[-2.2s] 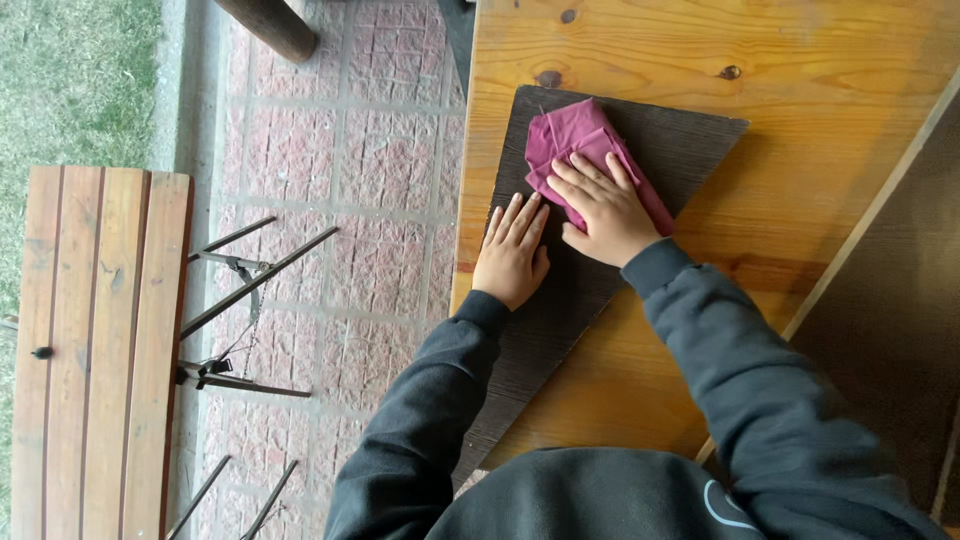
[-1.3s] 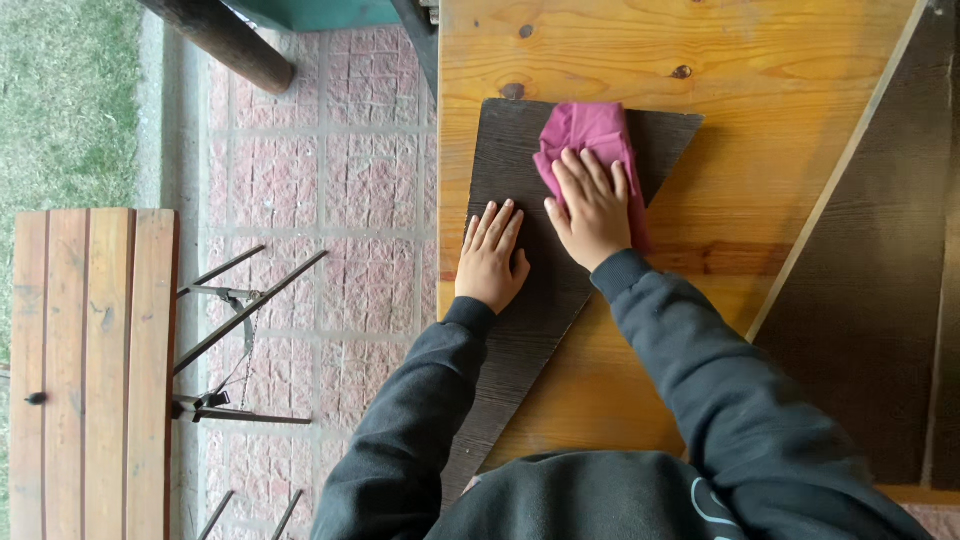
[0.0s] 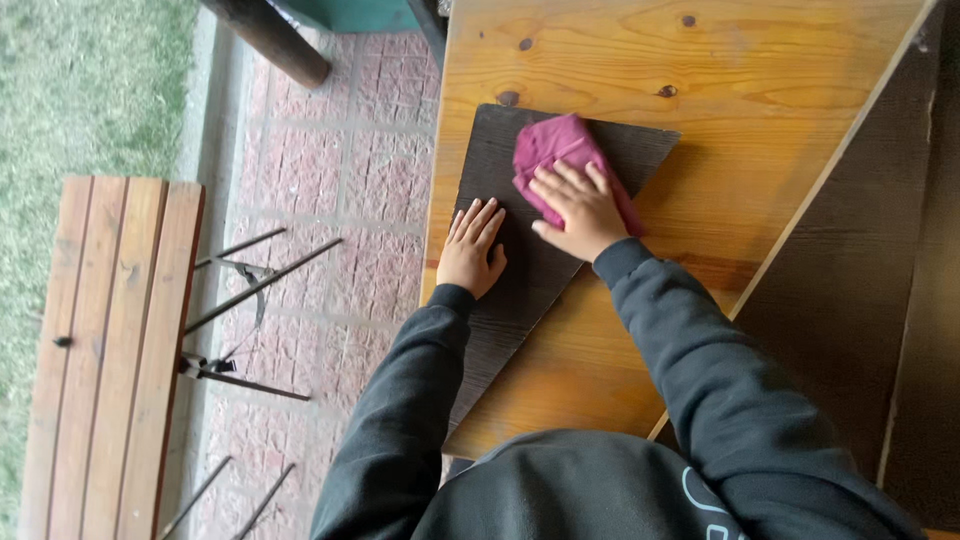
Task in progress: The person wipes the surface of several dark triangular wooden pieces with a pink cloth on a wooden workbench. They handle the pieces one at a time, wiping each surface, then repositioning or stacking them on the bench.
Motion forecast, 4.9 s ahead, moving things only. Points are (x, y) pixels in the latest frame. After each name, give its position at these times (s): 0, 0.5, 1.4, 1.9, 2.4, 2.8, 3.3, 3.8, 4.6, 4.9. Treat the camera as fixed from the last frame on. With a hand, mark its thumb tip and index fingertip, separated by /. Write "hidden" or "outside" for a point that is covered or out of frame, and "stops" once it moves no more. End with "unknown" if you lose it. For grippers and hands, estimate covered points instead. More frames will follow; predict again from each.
pink cloth: (564, 159) (544, 175) (535, 182) (526, 180) (514, 160) (503, 155) (541, 140) (527, 165) (529, 184) (520, 168)
dark triangular wooden piece: (528, 255) (530, 262) (524, 271) (515, 263) (516, 257) (515, 255) (516, 250) (509, 252) (517, 246) (541, 213)
left hand: (499, 247)/(504, 208) (500, 246)/(502, 211) (493, 284)/(497, 255) (492, 284)/(496, 256) (487, 282)/(495, 262) (486, 282)/(492, 262) (485, 282)/(494, 264) (483, 283)/(491, 267) (499, 304)/(498, 264) (516, 280)/(516, 239)
right hand: (533, 230)/(522, 186) (539, 241)/(514, 206) (516, 241)/(497, 214) (514, 238)/(490, 215) (506, 213)/(478, 200) (499, 209)/(470, 199) (520, 190)/(498, 167) (507, 220)/(490, 192) (515, 244)/(495, 208) (518, 213)/(492, 187)

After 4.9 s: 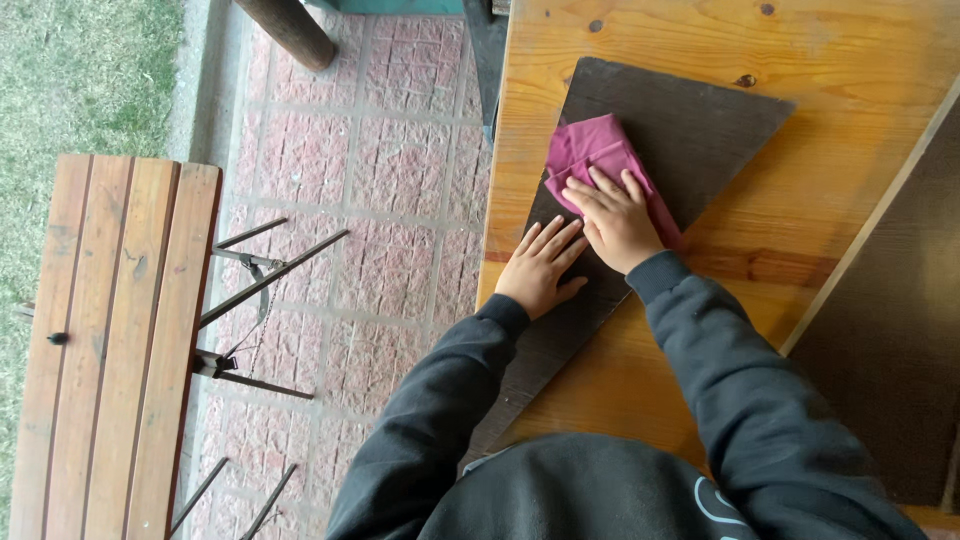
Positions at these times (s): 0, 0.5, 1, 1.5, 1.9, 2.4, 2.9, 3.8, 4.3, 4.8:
pink cloth: (598, 162) (615, 156) (604, 175) (605, 180) (600, 175) (598, 183) (591, 194) (609, 166) (607, 158) (605, 175)
dark triangular wooden piece: (618, 210) (634, 190) (632, 192) (632, 196) (632, 195) (630, 193) (632, 189) (642, 168) (650, 136) (647, 144)
left hand: (585, 280)/(590, 237) (588, 259)/(592, 225) (571, 275)/(585, 241) (568, 274)/(582, 245) (565, 271)/(578, 247) (565, 273)/(580, 246) (560, 304)/(574, 271) (587, 321)/(589, 262) (602, 293)/(602, 239) (575, 305)/(588, 265)
right hand: (591, 210)/(568, 181) (600, 205)/(584, 175) (590, 227)/(571, 199) (589, 230)/(575, 201) (582, 224)/(569, 194) (585, 234)/(564, 209) (580, 252)/(559, 220) (605, 216)/(582, 195) (600, 219)/(583, 180) (600, 235)/(580, 202)

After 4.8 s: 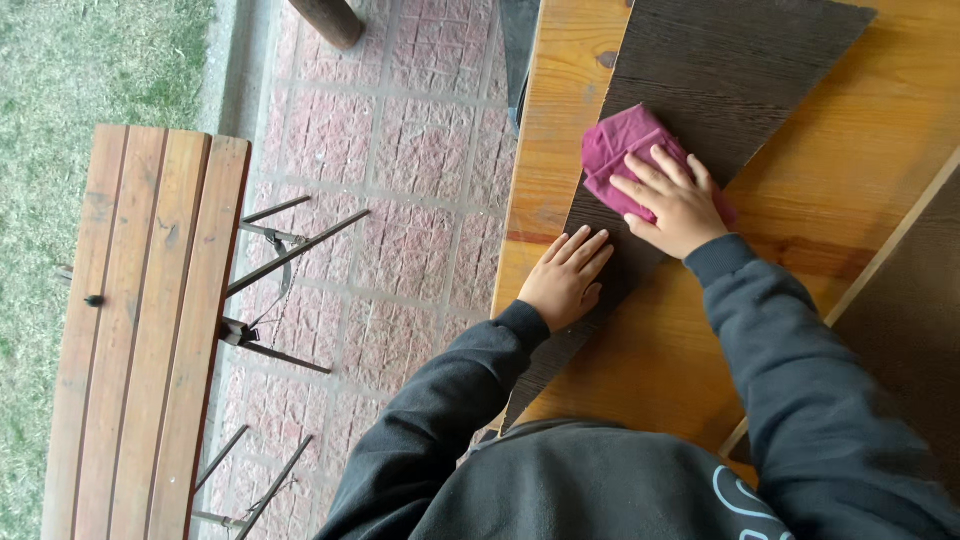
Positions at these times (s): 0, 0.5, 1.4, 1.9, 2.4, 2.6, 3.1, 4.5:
pink cloth: (636, 154) (635, 162) (639, 176) (643, 172) (617, 190) (619, 194) (634, 187) (600, 256)
dark triangular wooden piece: (682, 123) (681, 127) (688, 129) (683, 124) (682, 128) (676, 134) (678, 139) (665, 135)
left hand: (597, 287)/(613, 246) (597, 290)/(614, 250) (587, 289)/(607, 271) (585, 287)/(607, 271) (585, 288)/(605, 274) (582, 299)/(598, 287) (574, 305)/(595, 291) (553, 345)/(574, 331)
right hand: (627, 217)/(609, 181) (616, 233)/(601, 194) (624, 244)/(608, 210) (624, 236)/(614, 199) (619, 236)/(598, 212) (628, 239)/(606, 230) (620, 237)/(604, 215) (599, 292)/(582, 275)

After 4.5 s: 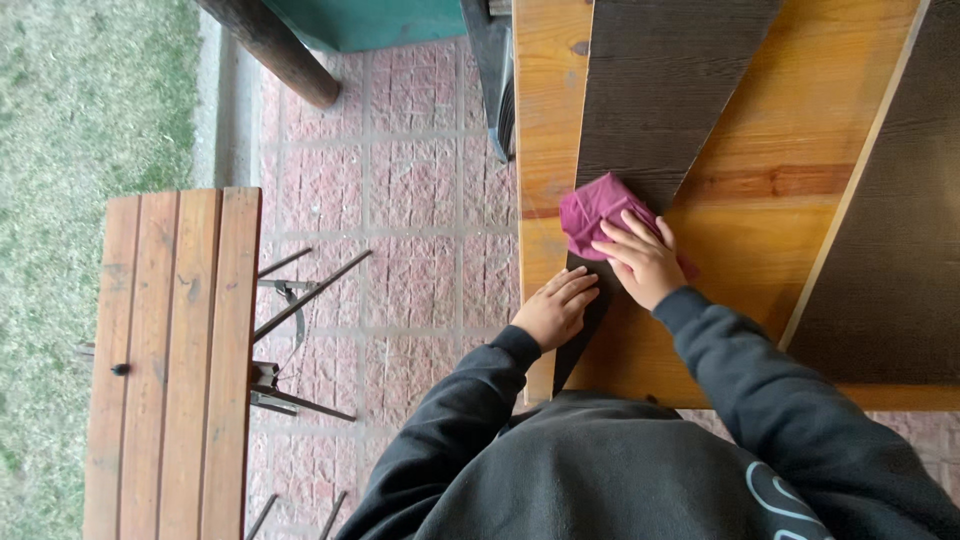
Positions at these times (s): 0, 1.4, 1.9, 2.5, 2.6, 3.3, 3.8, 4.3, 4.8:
pink cloth: (607, 214) (604, 221) (590, 236) (577, 263) (582, 249) (585, 270) (574, 320) (600, 380) (607, 358)
dark triangular wooden piece: (645, 90) (634, 108) (637, 111) (646, 108) (648, 102) (641, 121) stops
left hand: (582, 305)/(599, 286) (585, 325)/(596, 296) (575, 348)/(584, 318) (572, 362)/(578, 335) (569, 366)/(577, 339) (568, 385)/(573, 359) (549, 411)/(551, 391) (520, 362)/(527, 340) (571, 367)/(576, 345)
right hand: (614, 249)/(595, 235) (616, 267)/(596, 253) (610, 279)/(589, 268) (603, 304)/(580, 302) (607, 299)/(584, 296) (605, 321)/(580, 315) (594, 368)/(567, 362) (609, 386)/(588, 369) (676, 351)/(647, 346)

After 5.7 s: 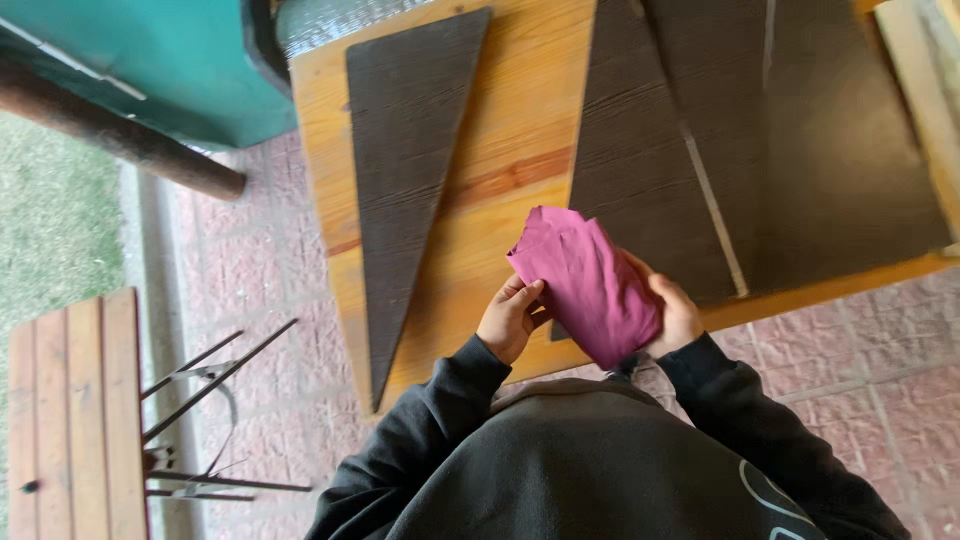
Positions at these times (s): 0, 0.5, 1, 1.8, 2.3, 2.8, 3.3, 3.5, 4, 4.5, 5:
pink cloth: (583, 288) (708, 232) (805, 201) (951, 153) outside stops
dark triangular wooden piece: (408, 165) (408, 165) (408, 165) (408, 165) (408, 165) (408, 165) (408, 165) (412, 136) (421, 145) (426, 124) (500, 88)
left hand: (541, 286)/(544, 273) (696, 216)/(694, 205) (777, 198)/(777, 185) (789, 198)/(799, 198) (719, 206)/(736, 203) (528, 235)/(538, 225) (367, 302)/(372, 288) (362, 304)/(364, 289) (385, 292)/(394, 296) (402, 284)/(406, 300) (476, 228)/(477, 244)
right hand: (635, 281)/(610, 257) (805, 228)/(778, 208) (926, 190)/(895, 187) outside outside (703, 182)/(686, 175) (494, 241)/(483, 247) (459, 241)/(449, 254) (446, 229)/(441, 237) (440, 200)/(450, 206) (527, 134)/(535, 141)

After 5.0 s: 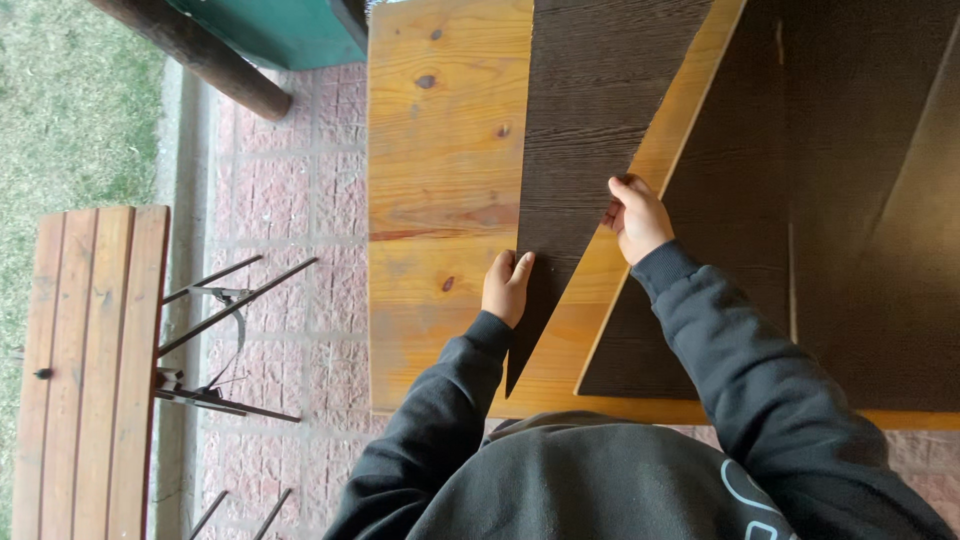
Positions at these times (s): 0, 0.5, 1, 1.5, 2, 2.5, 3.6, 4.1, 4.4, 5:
dark triangular wooden piece: (591, 105) (625, 108) (629, 105) (629, 112) (632, 116) (631, 125) (631, 125) (631, 125) (631, 125) (633, 111)
left hand: (527, 255)/(523, 268) (570, 257)/(564, 273) (574, 256)/(565, 273) (585, 259)/(562, 273) (592, 272)/(563, 278) (661, 381)/(656, 375) (725, 364)/(721, 363) (728, 367)/(720, 363) (721, 360)/(717, 355) (571, 320)/(554, 310)
right hand: (611, 178)/(617, 187) (652, 175)/(660, 184) (654, 198)/(660, 204) (659, 210)/(660, 207) (688, 238)/(682, 233) (745, 352)/(736, 352) (842, 374)/(832, 365) (830, 373)/(835, 368) (832, 380)/(837, 375) (707, 345)/(699, 334)

